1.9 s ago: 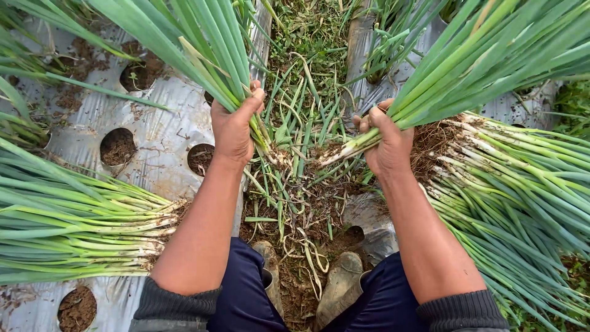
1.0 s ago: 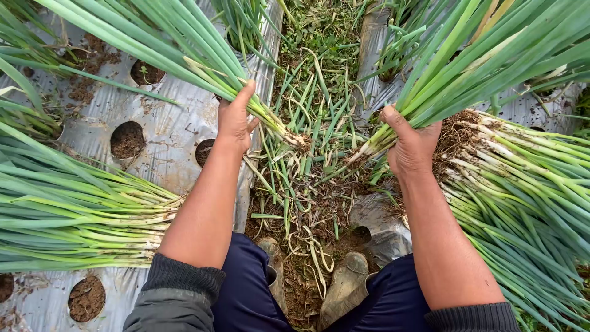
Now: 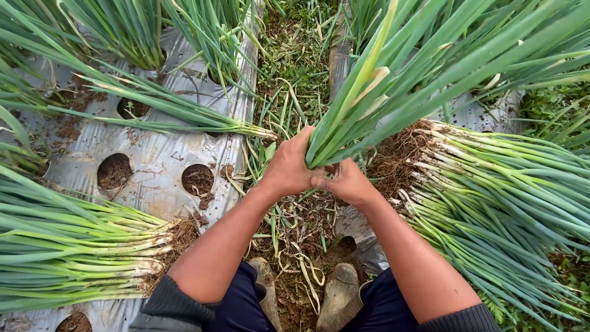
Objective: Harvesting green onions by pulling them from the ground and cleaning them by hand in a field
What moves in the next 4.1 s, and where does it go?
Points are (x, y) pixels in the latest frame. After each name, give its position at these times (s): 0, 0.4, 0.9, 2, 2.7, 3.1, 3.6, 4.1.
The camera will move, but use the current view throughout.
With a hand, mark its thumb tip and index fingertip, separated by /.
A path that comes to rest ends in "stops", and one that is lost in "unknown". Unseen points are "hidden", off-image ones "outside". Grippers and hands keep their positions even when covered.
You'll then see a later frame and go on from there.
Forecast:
thick bunch of green onions: (373, 101) (356, 141) (333, 183) (361, 192) (359, 200) (356, 207) (352, 210) (349, 212)
left hand: (319, 173)/(321, 140) (297, 147)/(306, 131) (339, 161)/(335, 163) (341, 175)/(346, 169) (337, 181)/(334, 176) (337, 186)/(336, 183) (332, 195)/(329, 186) (329, 193)/(339, 174)
right hand: (306, 188)/(319, 136) (293, 256)/(277, 233) (307, 207)/(323, 149) (351, 208)/(355, 179) (366, 177)/(365, 170) (351, 184)/(357, 179) (357, 184)/(361, 181) (345, 198)/(344, 208)

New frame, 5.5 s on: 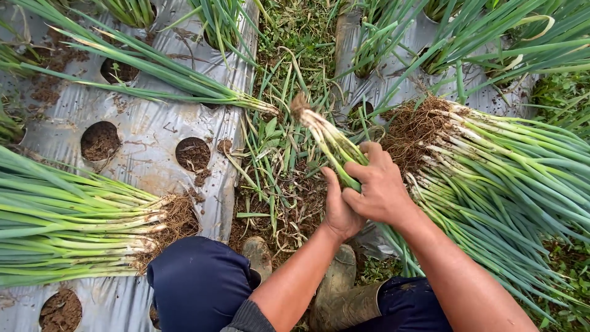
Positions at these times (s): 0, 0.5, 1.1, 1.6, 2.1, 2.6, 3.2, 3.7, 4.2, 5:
thick bunch of green onions: (362, 184) (359, 187) (362, 184) (367, 182) (380, 165) (366, 184) (325, 153) (311, 154) (311, 158) (315, 162)
left hand: (314, 168)/(347, 147) (307, 171)/(356, 170) (291, 172)/(340, 146) (291, 170)/(332, 146) (284, 166)/(326, 150) (325, 162)/(350, 145) (342, 129)/(336, 113) (307, 118)/(311, 121) (309, 122)/(313, 127) (324, 134)/(327, 132)
right hand: (347, 191)/(352, 179) (344, 204)/(348, 184) (354, 197)/(354, 180) (358, 192)/(357, 175) (363, 182)/(366, 165) (364, 201)/(354, 184) (335, 158)/(340, 133) (337, 140)/(345, 125) (351, 127)/(350, 131) (342, 132)/(352, 129)

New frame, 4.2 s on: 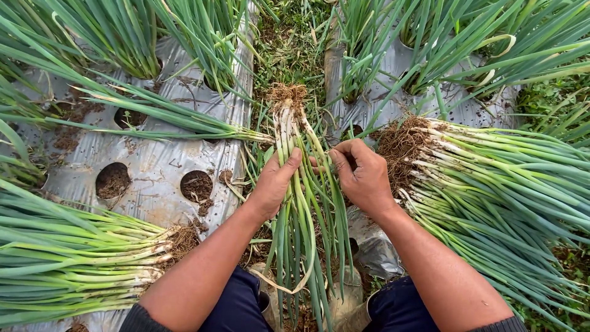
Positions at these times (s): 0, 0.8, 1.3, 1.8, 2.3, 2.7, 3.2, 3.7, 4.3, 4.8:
thick bunch of green onions: (301, 180) (305, 184) (312, 184) (300, 176) (301, 176) (304, 168) (308, 175) (328, 176) (337, 177) (319, 173)
left hand: (296, 148)/(302, 152) (311, 158)/(315, 155) (322, 173)/(320, 170) (309, 157)/(305, 145) (318, 164)/(311, 145) (309, 145)/(305, 136) (297, 141)/(297, 129) (317, 166)/(314, 140) (312, 162)/(310, 139) (325, 163)/(316, 157)
right hand: (334, 150)/(334, 153) (325, 154)/(335, 151) (341, 142)/(346, 148) (321, 168)/(333, 149) (345, 140)/(348, 151) (296, 203)/(325, 132) (297, 198)/(316, 140) (330, 201)/(325, 146) (329, 198)/(326, 151) (316, 192)/(310, 174)

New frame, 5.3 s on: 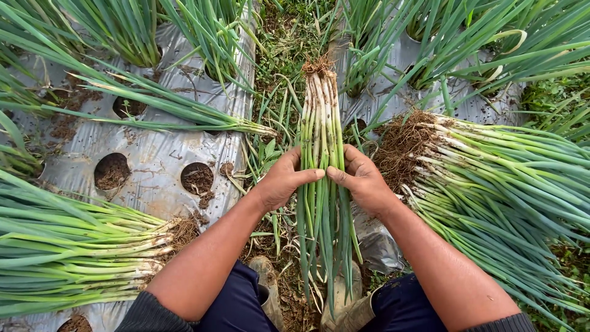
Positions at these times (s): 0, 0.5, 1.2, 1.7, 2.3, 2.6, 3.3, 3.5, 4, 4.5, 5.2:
thick bunch of green onions: (323, 175) (327, 177) (322, 182) (319, 187) (320, 187) (320, 186) (312, 182) (304, 178) (309, 182) stops
left hand: (326, 173)/(323, 153) (337, 180)/(333, 161) (329, 174)/(332, 172) (324, 177)/(329, 173) (323, 173)/(330, 171) (321, 176)/(335, 169) (310, 162)/(317, 161) (310, 163)/(296, 158) (310, 170)/(300, 160) stops
right hand: (324, 168)/(322, 151) (329, 157)/(337, 133) (336, 164)/(336, 148) (338, 165)/(342, 164) (325, 166)/(333, 157) (349, 146)/(352, 146) (362, 156)/(373, 165) (354, 178)/(357, 161) (321, 172)/(328, 153) (330, 161)/(332, 161) (331, 169)/(334, 159)

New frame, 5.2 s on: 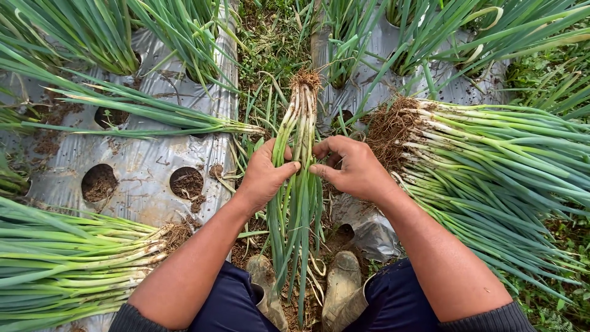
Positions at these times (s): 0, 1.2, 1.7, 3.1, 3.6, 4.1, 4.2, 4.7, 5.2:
thick bunch of green onions: (297, 175) (296, 178) (281, 166) (305, 172) (305, 170) (305, 162) (306, 168) (306, 162) (365, 156)
left hand: (298, 164)/(289, 158) (311, 174)/(295, 165) (287, 153)/(272, 143) (311, 172)/(307, 155) (303, 172)/(303, 165) (293, 165)/(293, 155) (300, 168)/(301, 159) (282, 163)/(276, 167) (267, 165)/(261, 165)
right hand: (316, 162)/(317, 152) (313, 168)/(318, 169) (317, 175)/(322, 178) (305, 159)/(311, 147) (303, 160)/(305, 151) (311, 158)/(309, 146) (304, 160)/(303, 148) (325, 160)/(330, 160) (346, 153)/(359, 146)

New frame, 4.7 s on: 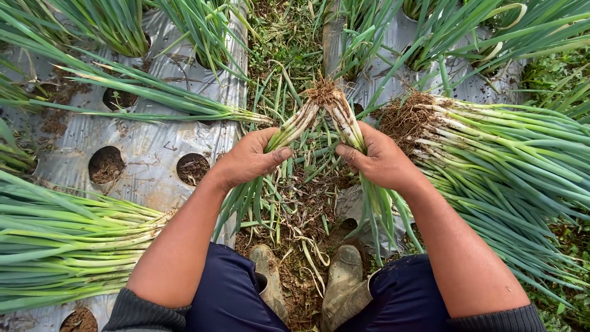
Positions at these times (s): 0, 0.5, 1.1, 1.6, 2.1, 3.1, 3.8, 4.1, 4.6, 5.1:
thick bunch of green onions: (318, 152) (378, 149) (352, 153) (364, 152) (332, 158) (316, 158) (309, 159) (310, 164) (307, 160) (309, 158)
left hand: (293, 152)/(287, 155) (277, 153)/(271, 153) (286, 162)/(284, 162) (298, 142)/(299, 139) (325, 149)/(330, 139) (319, 140)/(319, 129) (300, 121)/(300, 121) (301, 125)/(298, 126) (299, 121)/(301, 121) (297, 122)/(307, 119)
right hand: (337, 151)/(342, 151) (359, 145)/(373, 138) (343, 153)/(353, 143) (347, 132)/(346, 130) (333, 129)/(326, 123) (354, 112)/(338, 109) (304, 149)/(304, 142) (308, 145)/(312, 144) (349, 131)/(348, 114) (334, 130)/(333, 130)

